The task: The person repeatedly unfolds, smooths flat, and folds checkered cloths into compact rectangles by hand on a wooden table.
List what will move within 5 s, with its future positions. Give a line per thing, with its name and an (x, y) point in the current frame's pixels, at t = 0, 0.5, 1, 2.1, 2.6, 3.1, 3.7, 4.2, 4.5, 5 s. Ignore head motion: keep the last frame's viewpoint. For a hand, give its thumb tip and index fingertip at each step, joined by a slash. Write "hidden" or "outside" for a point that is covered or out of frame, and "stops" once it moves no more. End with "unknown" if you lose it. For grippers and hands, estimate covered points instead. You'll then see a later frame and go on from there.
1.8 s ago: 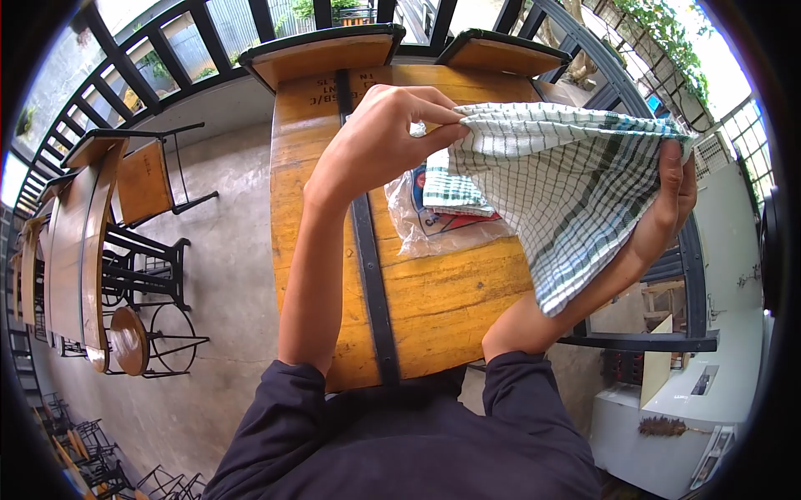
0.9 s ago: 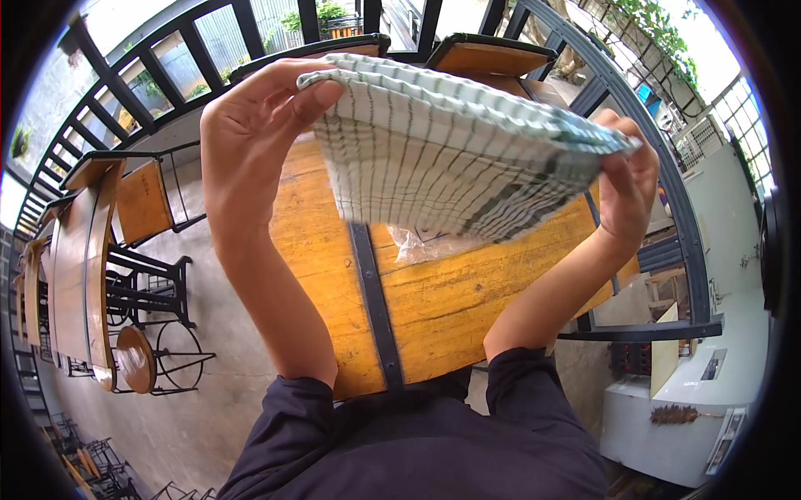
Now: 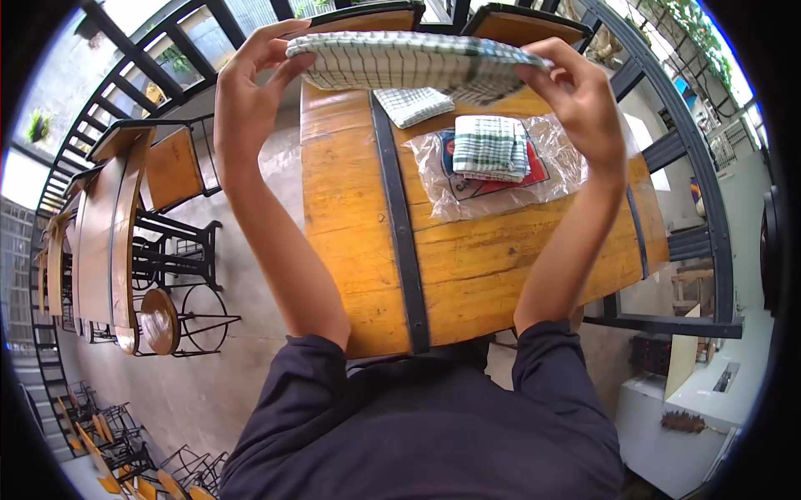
green-striped white checkered cloth: (419, 62) (408, 238) (404, 270) (398, 265) (401, 268) (409, 265) (387, 218) (391, 276) (402, 225) (394, 258)
left hand: (317, 60)/(315, 35) (344, 307)/(348, 298) (357, 326)/(348, 290) (369, 246)/(350, 214) (352, 200)/(351, 179) (341, 188)/(353, 185) (308, 154)/(308, 150) (282, 169)/(281, 168) (337, 161)/(337, 160) (331, 260)/(334, 258)
right hand: (517, 76)/(513, 63) (478, 309)/(473, 300) (499, 295)/(488, 272) (415, 240)/(438, 192) (431, 204)/(433, 176) (441, 182)/(446, 178) (457, 140)/(452, 135) (491, 138)/(489, 118) (453, 145)/(451, 138) (470, 255)/(466, 250)

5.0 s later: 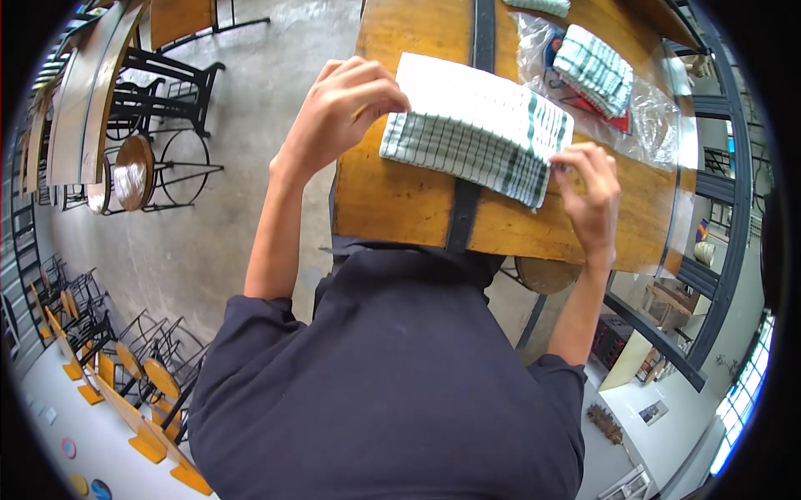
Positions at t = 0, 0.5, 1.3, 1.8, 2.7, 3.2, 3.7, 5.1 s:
green-striped white checkered cloth: (476, 129) (467, 158) (489, 166) (472, 161) (468, 166) (461, 197) (472, 212) (522, 194)
left hand: (391, 102)/(399, 100) (386, 193)/(394, 180) (466, 193)/(463, 106) (454, 167)/(436, 108) (422, 249)/(440, 200) (397, 243)/(419, 229) (395, 239)/(412, 230) (512, 221)/(519, 163)
right hand: (556, 166)/(557, 158) (532, 220)/(531, 212) (523, 178)/(550, 134) (489, 170)/(528, 129) (487, 265)/(506, 211) (503, 250)/(505, 235) (532, 265)/(538, 258) (574, 180)/(604, 152)

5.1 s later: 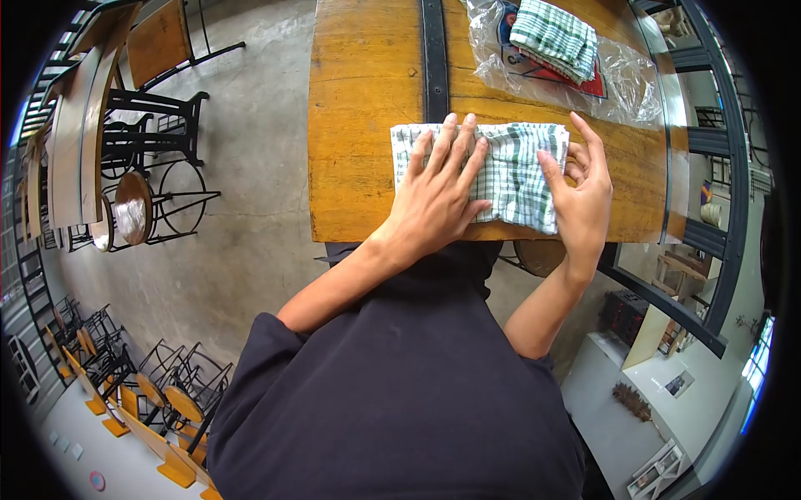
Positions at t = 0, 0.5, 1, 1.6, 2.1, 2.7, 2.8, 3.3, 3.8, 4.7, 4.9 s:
green-striped white checkered cloth: (491, 175) (431, 176) (478, 170) (495, 176) (482, 175) (444, 173) (434, 171) (413, 158) (426, 161) (436, 160) (434, 172)
left hand: (487, 204)/(483, 144) (406, 208)/(405, 172) (437, 192)/(441, 172) (475, 185)/(485, 132) (484, 205)/(477, 135) (408, 181)/(395, 146) (405, 180)/(396, 151) (395, 173)/(389, 145) (438, 191)/(414, 128) (445, 212)/(429, 150) (440, 216)/(416, 149)
right hand: (542, 151)/(571, 116) (433, 157)/(465, 101) (542, 146)/(559, 119) (548, 151)/(566, 122) (505, 150)/(527, 107) (475, 142)/(500, 100) (447, 145)/(475, 99) (400, 157)/(421, 108) (448, 152)/(431, 126) (438, 193)/(436, 146) (447, 182)/(462, 131)

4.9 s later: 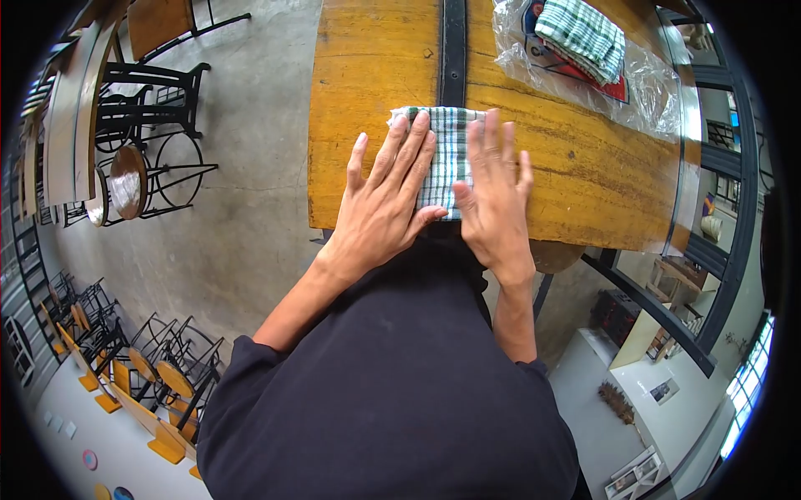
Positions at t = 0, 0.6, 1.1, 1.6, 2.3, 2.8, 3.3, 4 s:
green-striped white checkered cloth: (444, 162) (432, 180) (458, 201) (473, 203) (502, 170) outside outside outside
left hand: (447, 210)/(427, 137) (428, 220)/(378, 116) (432, 196)/(431, 170) (437, 213)/(439, 175) (453, 121)/(449, 102) outside outside outside
right hand: (457, 175)/(478, 122) (447, 171)/(465, 150) (463, 242)/(505, 174) (499, 192)/(503, 179) (528, 165)/(523, 140) outside outside unknown

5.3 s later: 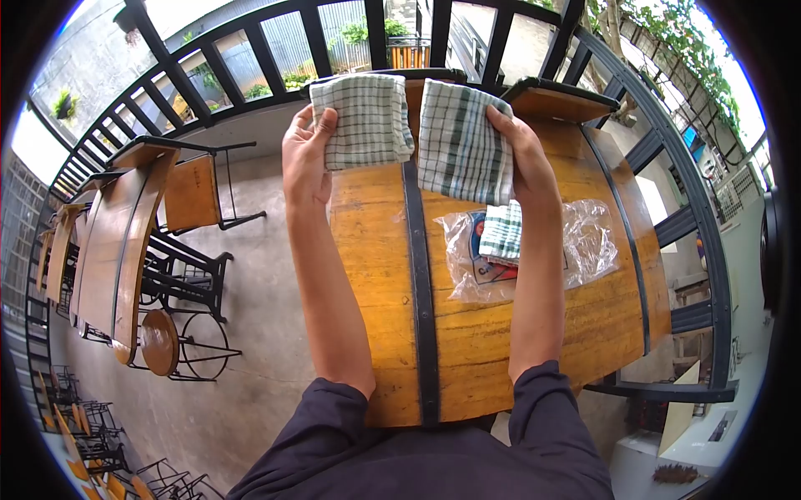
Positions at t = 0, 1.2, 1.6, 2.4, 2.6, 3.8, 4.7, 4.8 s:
green-striped white checkered cloth: (463, 141) (526, 102) (496, 105) (494, 67) (540, 130) (498, 122) (452, 188) (452, 188)
folded grey-green checkered cloth: (363, 120) (459, 127) (439, 117) (504, 116) (529, 181) (488, 153) (458, 161) (458, 161)
left hand: (331, 108)/(328, 101) (436, 103)/(427, 93) (441, 106)/(430, 93) (477, 118)/(425, 57) (488, 164)/(476, 85) (469, 147)/(464, 115) (403, 172)/(431, 153) (410, 163)/(425, 141)
right hand: (493, 109)/(475, 114) (567, 103)/(550, 88) (535, 100)/(525, 89) (528, 129)/(546, 76) (530, 196)/(576, 67) (505, 153)/(500, 128) (511, 181)/(492, 165) (518, 174)/(507, 154)

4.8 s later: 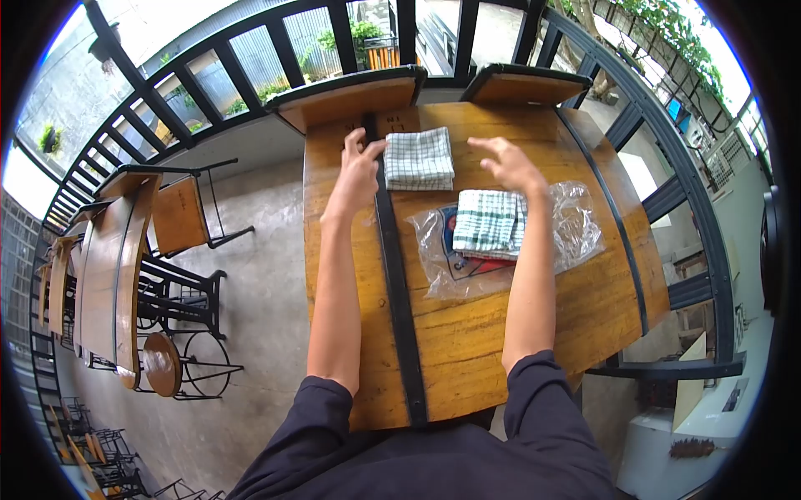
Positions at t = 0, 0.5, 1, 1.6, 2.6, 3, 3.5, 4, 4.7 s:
green and blue striped checkered cloth: (489, 224) (492, 224) (512, 177) (474, 136) (439, 180) (402, 184) (350, 176) (447, 183) (465, 179)
left hand: (375, 166)/(387, 142) (383, 135)/(372, 107) (452, 197)/(444, 126) (460, 177)/(435, 120) (343, 114)/(348, 99) (328, 99)/(338, 106) (181, 156)/(193, 146) (186, 165)/(184, 153) (194, 164)/(198, 157)
right hand: (486, 163)/(473, 144) (500, 207)/(503, 193) (541, 113)/(537, 110) (471, 162)/(478, 76) (552, 129)/(544, 103) (540, 148)/(534, 136) (612, 131)/(612, 123) (598, 145)/(605, 116) (599, 142)/(606, 141)

